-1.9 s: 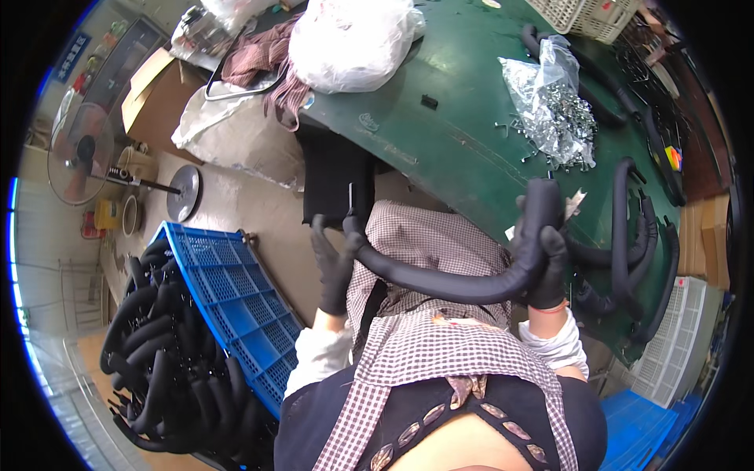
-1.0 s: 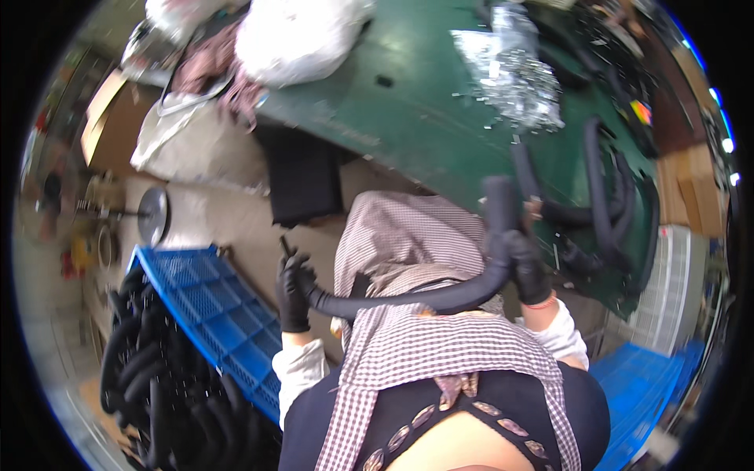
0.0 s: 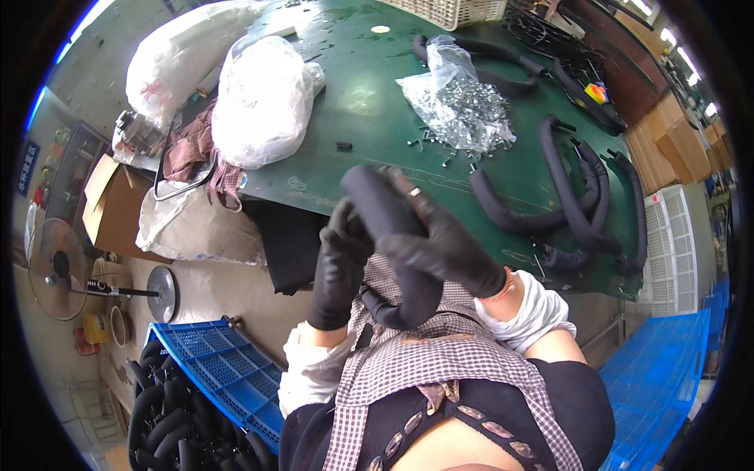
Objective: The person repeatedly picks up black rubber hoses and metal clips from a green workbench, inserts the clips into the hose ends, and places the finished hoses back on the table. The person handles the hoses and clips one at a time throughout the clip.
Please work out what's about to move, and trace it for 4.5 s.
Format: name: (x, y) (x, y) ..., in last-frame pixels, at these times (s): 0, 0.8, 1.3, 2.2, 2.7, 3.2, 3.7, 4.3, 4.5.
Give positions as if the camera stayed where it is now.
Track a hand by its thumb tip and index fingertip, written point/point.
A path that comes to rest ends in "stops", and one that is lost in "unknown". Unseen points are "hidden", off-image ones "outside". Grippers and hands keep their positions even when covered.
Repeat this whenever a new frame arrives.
curved black rubber hose: (418, 288) (307, 311) (342, 336) (320, 378) (318, 370) (339, 320) (343, 311) (196, 270) (185, 209)
flat metal hand tool: (408, 188) (352, 311) (372, 331) (389, 305) (404, 253) (392, 275) (348, 272) (514, 132) (546, 184)
left hand: (321, 236)/(357, 198) (296, 239)/(282, 218) (319, 288)/(299, 273) (239, 340)/(233, 330) (208, 321)/(201, 298) (391, 352)/(381, 318) (374, 319)/(364, 308) (276, 293)/(264, 261) (235, 239)/(245, 198)
right hand: (386, 243)/(390, 173) (341, 330)/(344, 315) (374, 342)/(366, 329) (389, 305)/(384, 298) (395, 267)/(391, 269) (387, 283)/(382, 283) (358, 281)/(357, 281) (535, 162)/(548, 149) (547, 201)/(561, 181)

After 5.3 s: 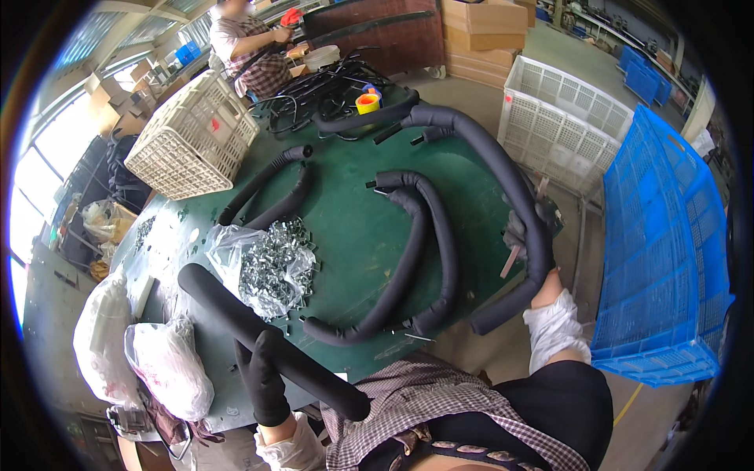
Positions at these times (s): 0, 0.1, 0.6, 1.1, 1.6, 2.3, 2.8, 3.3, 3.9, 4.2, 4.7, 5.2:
curved black rubber hose: (271, 344) (265, 335) (300, 292) (482, 197) (464, 181) stops
curved black rubber hose: (518, 194) (513, 196) (555, 196) (588, 213) (553, 208) (555, 200) (544, 208) (532, 204) (320, 436) outside outside outside
curved black rubber hose: (401, 283) (401, 283) (401, 283) (401, 283) (401, 283) (405, 270) (434, 243) (434, 251) (430, 264) stops
curved black rubber hose: (447, 241) (447, 241) (447, 241) (447, 241) (444, 233) (453, 202) stops
flat metal hand tool: (522, 235) (519, 245) (525, 273) (537, 271) (547, 270) hidden hidden hidden hidden outside (311, 448) (299, 370)
left hand: (261, 338)/(262, 326) (270, 331)/(264, 318) (304, 283)/(311, 272) (479, 172)/(465, 166) (443, 326)/(442, 292) (392, 319)/(380, 294) (444, 287)/(428, 255) (421, 293)/(403, 262) (246, 397)/(243, 351) outside/(206, 460) outside outside
right hand: (538, 206)/(506, 196) (540, 218)/(505, 207) (576, 231)/(539, 208) (604, 242)/(584, 230) (572, 222)/(549, 215) (569, 208)/(553, 205) (548, 213)/(542, 210) (532, 236)/(531, 218) (397, 441)/(372, 410) outside/(327, 464) (314, 464)/(305, 451) (315, 383)/(319, 378)

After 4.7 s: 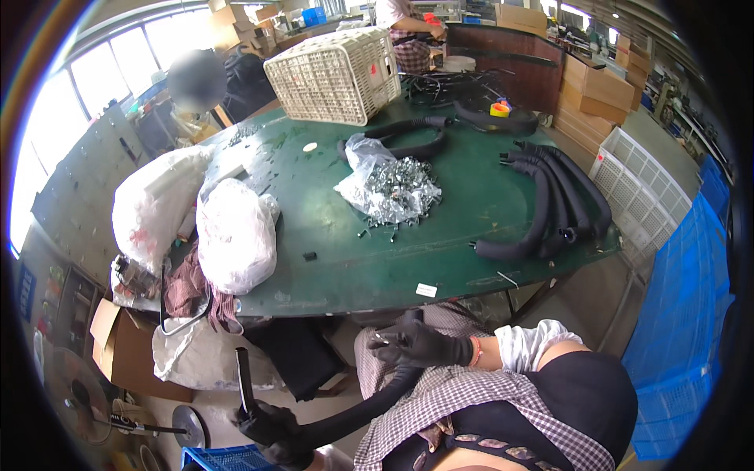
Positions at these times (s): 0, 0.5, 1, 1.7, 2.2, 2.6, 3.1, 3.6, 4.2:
curved black rubber hose: (353, 417) (341, 402) (361, 385) (342, 380) (345, 382) (345, 390) (346, 387) (351, 392) (354, 391)
flat metal hand tool: (384, 338) (396, 269) (387, 236) (382, 342) (383, 350) (386, 346) (389, 341) (394, 353) (384, 361)
left hand: (262, 424)/(247, 406) (370, 409)/(338, 396) (380, 395)/(343, 364) (381, 382)/(360, 364) (394, 375)/(386, 372) (399, 388)/(389, 377) (409, 388)/(364, 370) (409, 392)/(402, 384) (413, 402)/(408, 386)
right hand: (379, 356)/(371, 343) (406, 285)/(409, 285) (399, 236)/(399, 233) (384, 365)/(382, 368) (383, 376)/(393, 371) (382, 383)/(381, 381) (393, 369)/(398, 363) (398, 362)/(397, 360) (401, 378)/(410, 379)

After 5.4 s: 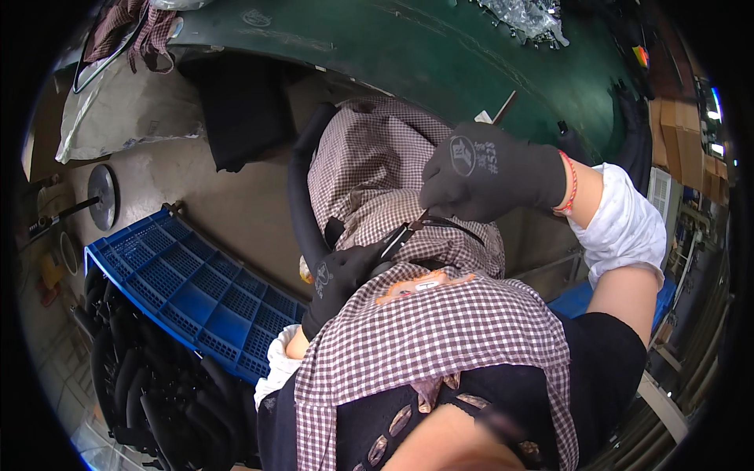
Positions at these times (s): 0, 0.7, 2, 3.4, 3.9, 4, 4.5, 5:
curved black rubber hose: (303, 218) (301, 281) (420, 272) (354, 262) (312, 206) (308, 200) (291, 188) (299, 207)
flat metal hand tool: (419, 221) (437, 73) (554, 189) (428, 229) (476, 43) (446, 3) (398, 157) (402, 176)
small metal clip: hidden hidden hidden hidden hidden hidden (399, 181) (386, 210)
left hand: (389, 268)/(387, 240) (158, 340)/(146, 331) (258, 223)/(245, 201) (307, 187)/(305, 156) (393, 229)/(380, 183) (391, 228)/(371, 176) (367, 217)/(363, 193) (375, 219)/(372, 208)
right hand: (441, 205)/(445, 198) (406, 110)/(384, 73) (525, 197)/(517, 187) (420, 232)/(437, 186) (470, 54)/(476, 58) (456, 16)/(468, 21) (398, 151)/(397, 150) (386, 211)/(393, 217)

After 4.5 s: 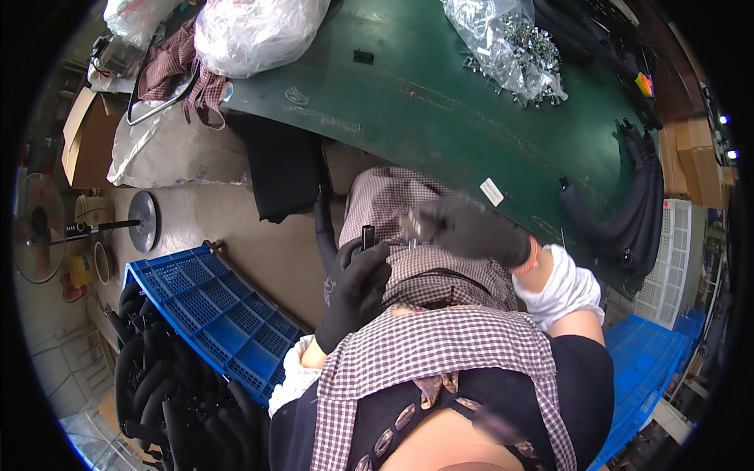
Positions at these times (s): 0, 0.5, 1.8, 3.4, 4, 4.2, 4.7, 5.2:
curved black rubber hose: (326, 245) (332, 260) (342, 269) (346, 270) (343, 302) (433, 331) (617, 240) (659, 245)
flat metal hand tool: (412, 224) (415, 239) (420, 284) (515, 205) (438, 222) (401, 240) (616, 157) (668, 252)
small metal clip: (412, 244) (402, 267) hidden hidden hidden hidden hidden hidden
left hand: (387, 272)/(384, 252) (394, 274)/(391, 265) (426, 311)/(424, 287) (429, 322)/(428, 291) (276, 275)/(251, 246) (420, 263)/(394, 205) (568, 368)/(625, 298) (565, 226)/(586, 201)
right hand: (411, 219)/(412, 218) (401, 268)/(408, 273) (443, 300)/(447, 280) (467, 283)/(467, 278) (438, 254)/(432, 234) (405, 261)/(389, 269) (593, 192)/(585, 161) (657, 248)/(669, 239)

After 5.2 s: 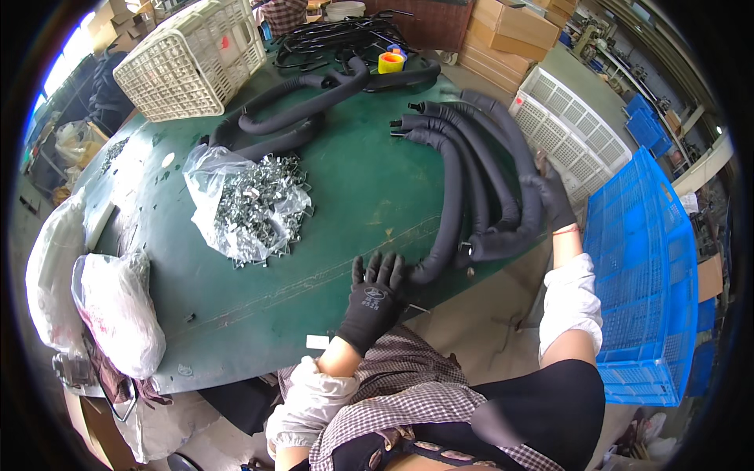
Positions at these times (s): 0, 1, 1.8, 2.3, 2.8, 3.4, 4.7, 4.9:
curved black rubber hose: (527, 171) (518, 174) (520, 190) (517, 197) (514, 198) (535, 178) (522, 173) (526, 174)
curved black rubber hose: (450, 224) (454, 210) (452, 213) (451, 210) (442, 213) (438, 212) (468, 213) (468, 213)
curved black rubber hose: (309, 110) (309, 110) (309, 110) (309, 110) (309, 110) (309, 110) (318, 108) (330, 111)
flat metal hand tool: (541, 162) (536, 175) (524, 176) (536, 181) (517, 191) (543, 167) (535, 181) (542, 186)
left hand: (406, 293)/(400, 260) (381, 227)/(376, 202) (430, 277)/(439, 236) (460, 259)/(473, 231) (457, 260)/(455, 245) (448, 262)/(451, 242) (320, 129)/(304, 107) (329, 129)/(305, 108)
right hand: (526, 177)/(532, 150) (524, 182)/(531, 168) (517, 183)/(517, 182) (524, 184)/(535, 180) (506, 204)/(516, 194) (531, 176)/(528, 162) (529, 189)/(532, 180) (536, 192)/(541, 184)

